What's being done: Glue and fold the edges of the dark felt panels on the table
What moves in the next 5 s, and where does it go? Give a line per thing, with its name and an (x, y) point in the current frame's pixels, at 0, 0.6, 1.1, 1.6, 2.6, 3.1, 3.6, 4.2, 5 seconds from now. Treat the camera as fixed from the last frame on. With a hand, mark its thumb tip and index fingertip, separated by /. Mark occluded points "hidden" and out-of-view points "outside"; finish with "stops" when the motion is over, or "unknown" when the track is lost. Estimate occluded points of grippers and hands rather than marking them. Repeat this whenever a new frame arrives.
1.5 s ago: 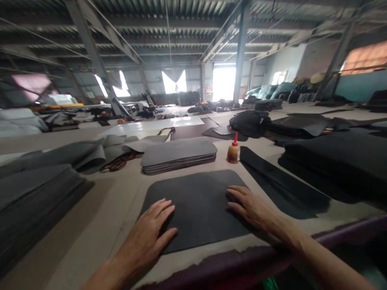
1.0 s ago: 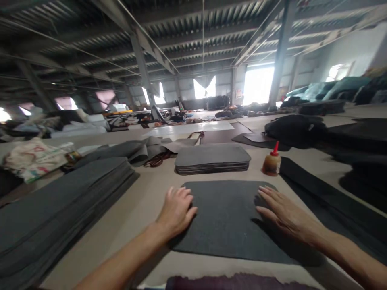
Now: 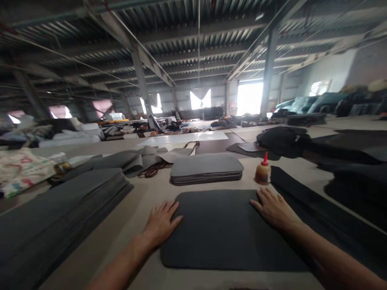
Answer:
gray felt panel: (225, 227) (225, 227) (221, 204) (218, 186) (203, 164) (199, 164) stops
glue bottle with red nozzle: (263, 172) (263, 172) (263, 172) (263, 172) (263, 172) (262, 171) (265, 172) (238, 174) (251, 158)
right hand: (252, 202)/(256, 192) (277, 277)/(265, 229) unknown

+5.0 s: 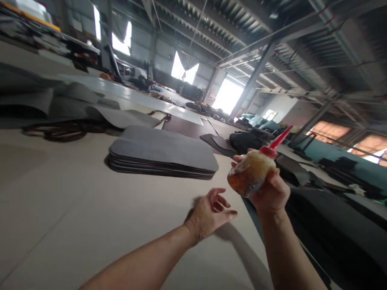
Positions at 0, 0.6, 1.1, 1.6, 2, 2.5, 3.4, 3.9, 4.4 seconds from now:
glue bottle with red nozzle: (254, 171) (262, 166) (238, 171) (231, 178) (230, 179) (231, 177) stops
left hand: (237, 215)/(226, 194) (234, 216)/(230, 200) (233, 219)/(230, 203) (231, 216)/(229, 205) stops
right hand: (273, 171)/(251, 152) (279, 164)/(260, 149) (244, 169)/(242, 161) (245, 175)/(240, 171) (237, 179)/(236, 173) (226, 183)/(231, 174) (258, 180)/(261, 182) (241, 183)/(244, 183) (339, 219)/(341, 219)

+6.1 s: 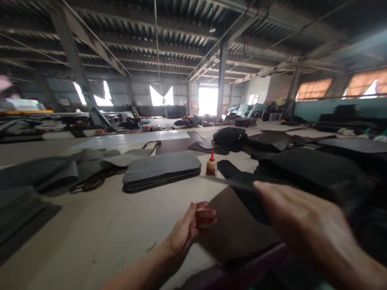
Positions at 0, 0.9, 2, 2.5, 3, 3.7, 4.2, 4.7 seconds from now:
glue bottle with red nozzle: (212, 166) (212, 166) (212, 166) (211, 169) (195, 180) (157, 232) (142, 243) (141, 246)
black felt panel: (245, 197) (180, 232) (181, 220) stops
left hand: (193, 202)/(207, 205) (139, 217)/(135, 214) (191, 277)/(191, 250) unknown
right hand: (267, 206)/(250, 191) (213, 248)/(211, 240) (220, 188)/(220, 185) (207, 172)/(212, 169) (197, 193)/(197, 182) (159, 224)/(162, 208) (144, 236)/(147, 222) (141, 240)/(144, 225)

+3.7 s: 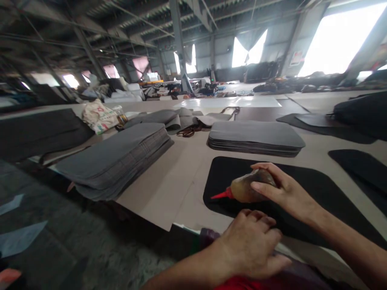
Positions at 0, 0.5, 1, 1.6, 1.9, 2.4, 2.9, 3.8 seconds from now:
glue bottle with red nozzle: (248, 188) (240, 189) (238, 190) (236, 190) (233, 187) (231, 184) (232, 181) (232, 161)
left hand: (295, 263)/(279, 236) (296, 263)/(279, 238) (295, 263)/(278, 239) (298, 266)/(279, 220) (302, 272)/(274, 224) (302, 269)/(272, 226) stops
right hand: (253, 182)/(252, 170) (241, 185)/(241, 174) (237, 186)/(238, 176) (235, 185)/(236, 177) (231, 181)/(231, 174) (229, 178)/(230, 173) (229, 175)/(230, 170) (229, 154)/(232, 150)

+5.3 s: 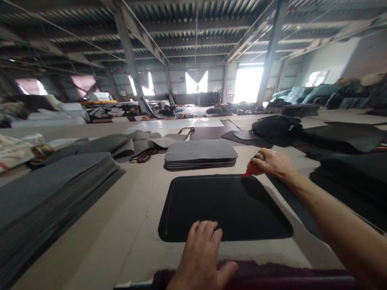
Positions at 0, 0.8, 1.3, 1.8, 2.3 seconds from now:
glue bottle with red nozzle: (256, 165) (295, 192) (322, 226) (261, 217) (202, 209)
left hand: (238, 268)/(225, 234) (233, 261)/(224, 233) (226, 260)/(220, 233) (154, 225)/(160, 219) (151, 225)/(159, 216)
right hand: (252, 158)/(258, 158) (291, 182)/(294, 180) (318, 217)/(318, 206) (259, 209)/(258, 200) (199, 203)/(201, 194)

